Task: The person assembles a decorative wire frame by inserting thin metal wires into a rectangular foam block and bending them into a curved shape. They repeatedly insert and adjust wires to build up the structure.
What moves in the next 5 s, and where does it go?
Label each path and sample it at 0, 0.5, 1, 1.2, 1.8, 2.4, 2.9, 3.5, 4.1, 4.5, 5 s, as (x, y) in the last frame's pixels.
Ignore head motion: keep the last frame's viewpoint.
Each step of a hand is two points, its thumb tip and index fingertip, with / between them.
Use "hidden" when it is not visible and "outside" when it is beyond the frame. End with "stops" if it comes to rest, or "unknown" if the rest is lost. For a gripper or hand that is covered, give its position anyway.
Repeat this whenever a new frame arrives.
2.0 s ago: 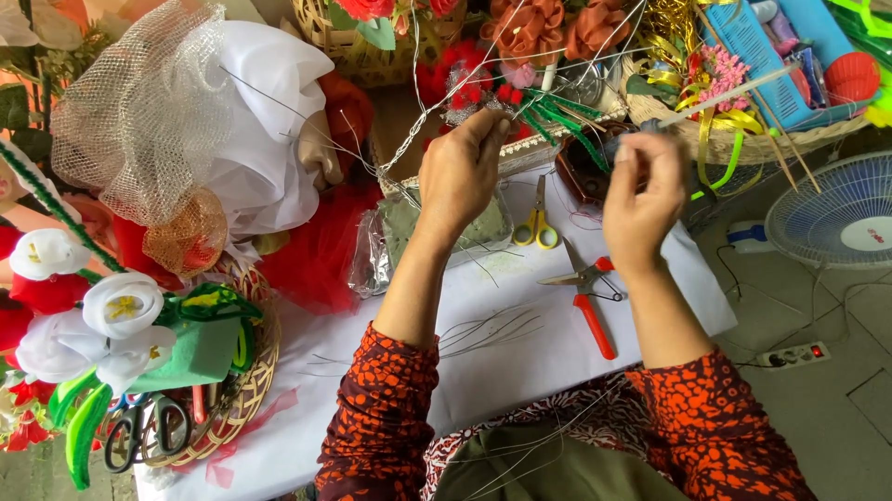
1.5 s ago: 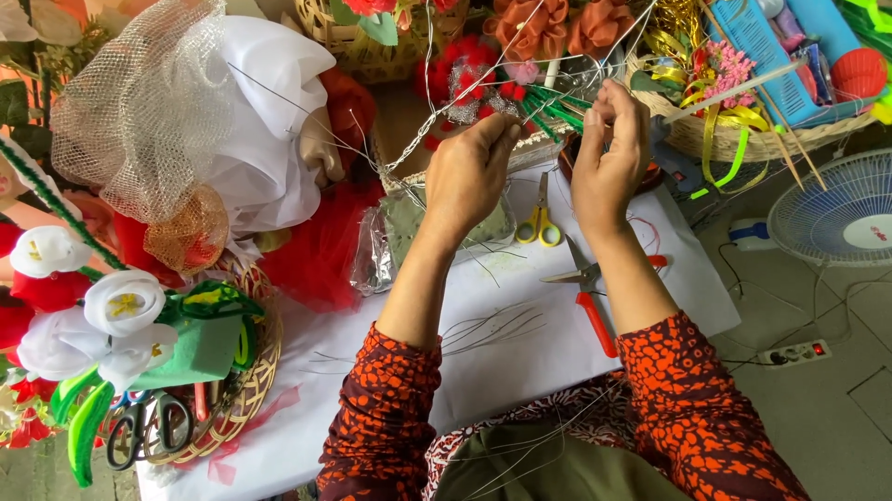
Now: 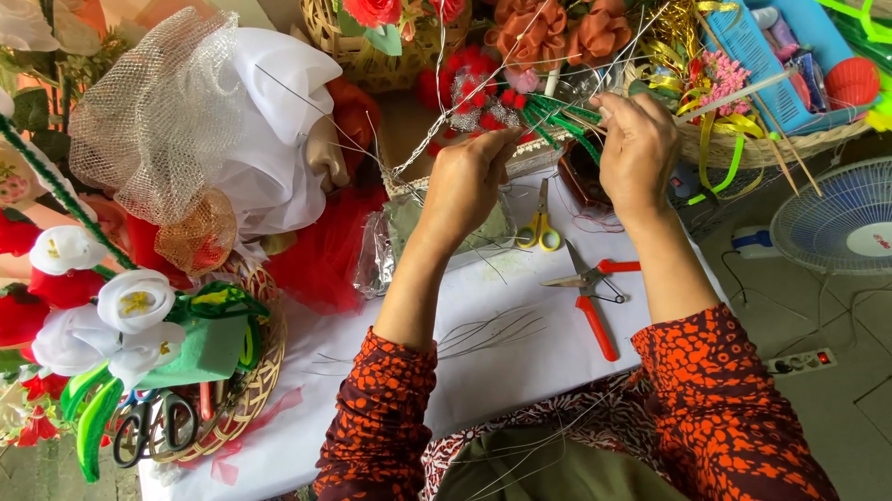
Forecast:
left hand: (512, 145)/(521, 133) (501, 132)/(505, 121) (520, 148)/(513, 120) (513, 146)/(514, 132) (512, 148)/(522, 137) (507, 143)/(514, 137) (511, 150)/(524, 142) (498, 134)/(508, 136) (501, 138)/(511, 141) (502, 136)/(511, 141) (508, 139)/(516, 147)
right hand: (616, 102)/(596, 98) (615, 122)/(616, 98) (601, 167)/(591, 154) (629, 133)/(634, 105) (617, 58)/(605, 73) (641, 71)/(626, 75) (644, 41)/(624, 71) (688, 66)/(658, 28) (651, 55)/(656, 53) (641, 84)/(648, 53) (638, 61)/(649, 41)

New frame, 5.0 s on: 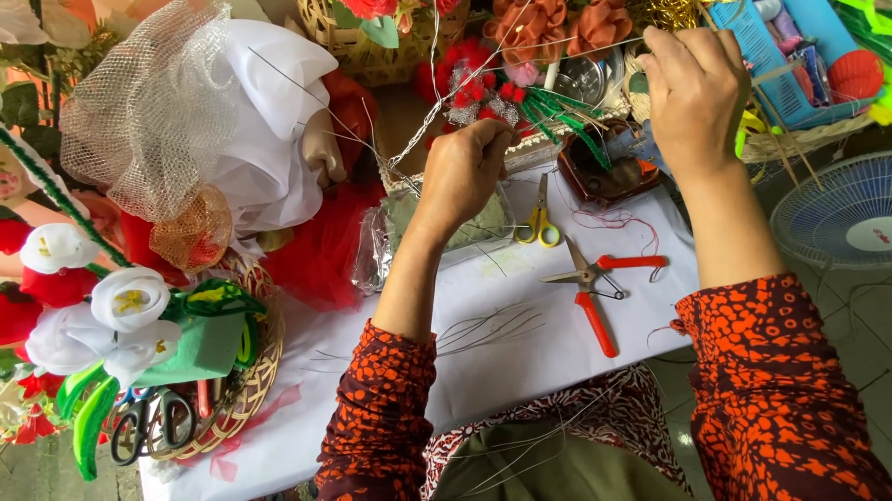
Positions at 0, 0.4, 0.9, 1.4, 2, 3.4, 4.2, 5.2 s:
branching twisted wire frame: (429, 118) (429, 120) (430, 120) (427, 124) (411, 143) (411, 141) stops
left hand: (506, 133)/(513, 142) (504, 136)/(515, 146) (507, 134)/(515, 136) (510, 134)/(514, 96) (430, 170)/(404, 145) (416, 165)/(421, 161) (415, 169)/(419, 164) (412, 163)/(414, 152)
right hand: (638, 54)/(649, 32) (634, 58)/(640, 47) (604, 146)/(604, 137) (507, 172)/(502, 167) (507, 166)/(493, 161) (513, 147)/(507, 145) (507, 151)/(513, 130) (564, 162)/(557, 157)

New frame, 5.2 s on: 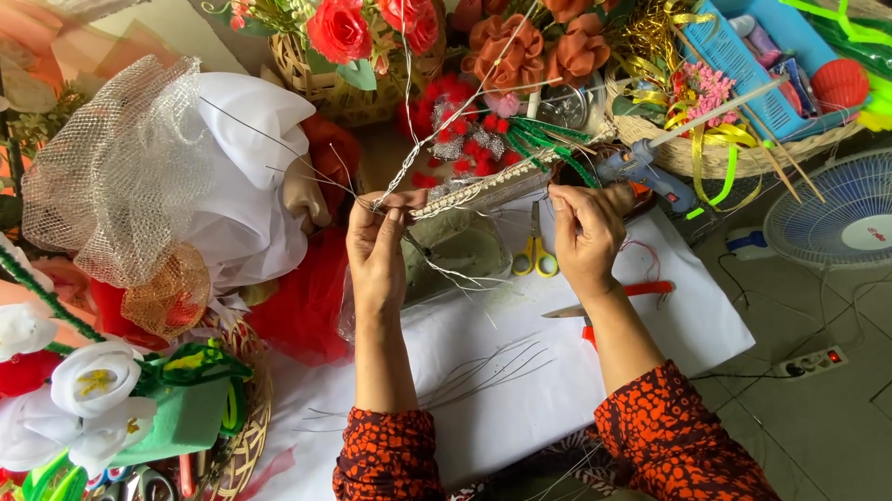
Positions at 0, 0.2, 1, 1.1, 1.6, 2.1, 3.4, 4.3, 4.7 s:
branching twisted wire frame: (400, 181) (409, 182) (414, 191) (413, 192) (400, 193) (377, 193) (345, 211) (335, 207) (340, 199)
left hand: (397, 207)/(399, 196) (402, 205)/(402, 192) (421, 211)/(422, 206) (417, 212)/(420, 206) (407, 210)/(411, 202) (377, 205)/(381, 199) (331, 223)/(340, 214) (321, 214)/(331, 209) (336, 205)/(348, 201)
right hand: (556, 195)/(549, 189) (556, 194)/(548, 191) (545, 198)/(536, 195) (544, 200)/(534, 195) (479, 265)/(474, 241) (467, 282)/(457, 249) (447, 291)/(432, 265) stops

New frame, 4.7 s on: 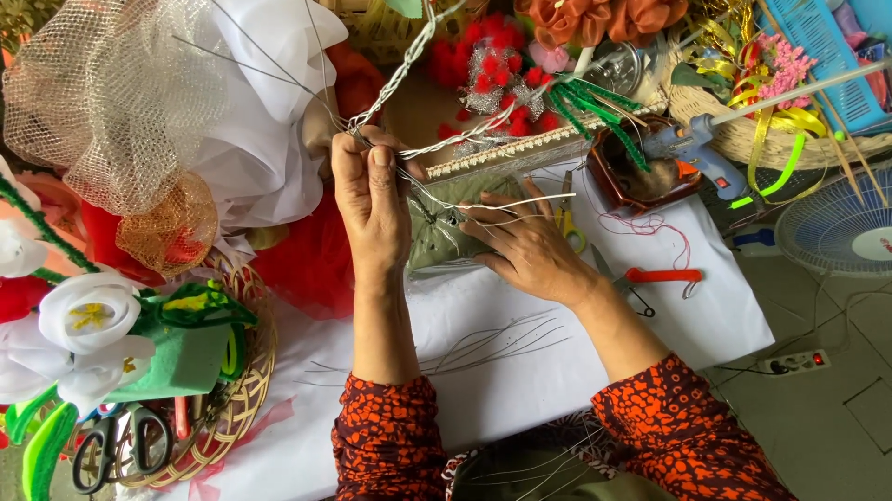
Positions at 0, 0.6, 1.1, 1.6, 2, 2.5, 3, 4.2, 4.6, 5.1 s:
branching twisted wire frame: (379, 142) (379, 141) (392, 140) (389, 147) (392, 164) (385, 177) (395, 180) (398, 177) stops
left hand: (374, 149)/(387, 146) (378, 152)/(393, 146) (394, 156)/(410, 156) (379, 169)/(392, 165) (388, 181)/(399, 180) (380, 195)/(391, 191) (392, 192)/(406, 188) (395, 201)/(411, 181) (424, 210)/(427, 201) (422, 207)/(419, 206)
right hand: (471, 260)/(461, 227) (439, 251)/(445, 219) (423, 216)/(434, 217) (430, 220)/(433, 218) (432, 222)/(434, 217) (428, 231)/(426, 215) (460, 312)/(445, 266) (552, 267)/(552, 230) (513, 253)/(520, 204) (519, 245)/(522, 210)

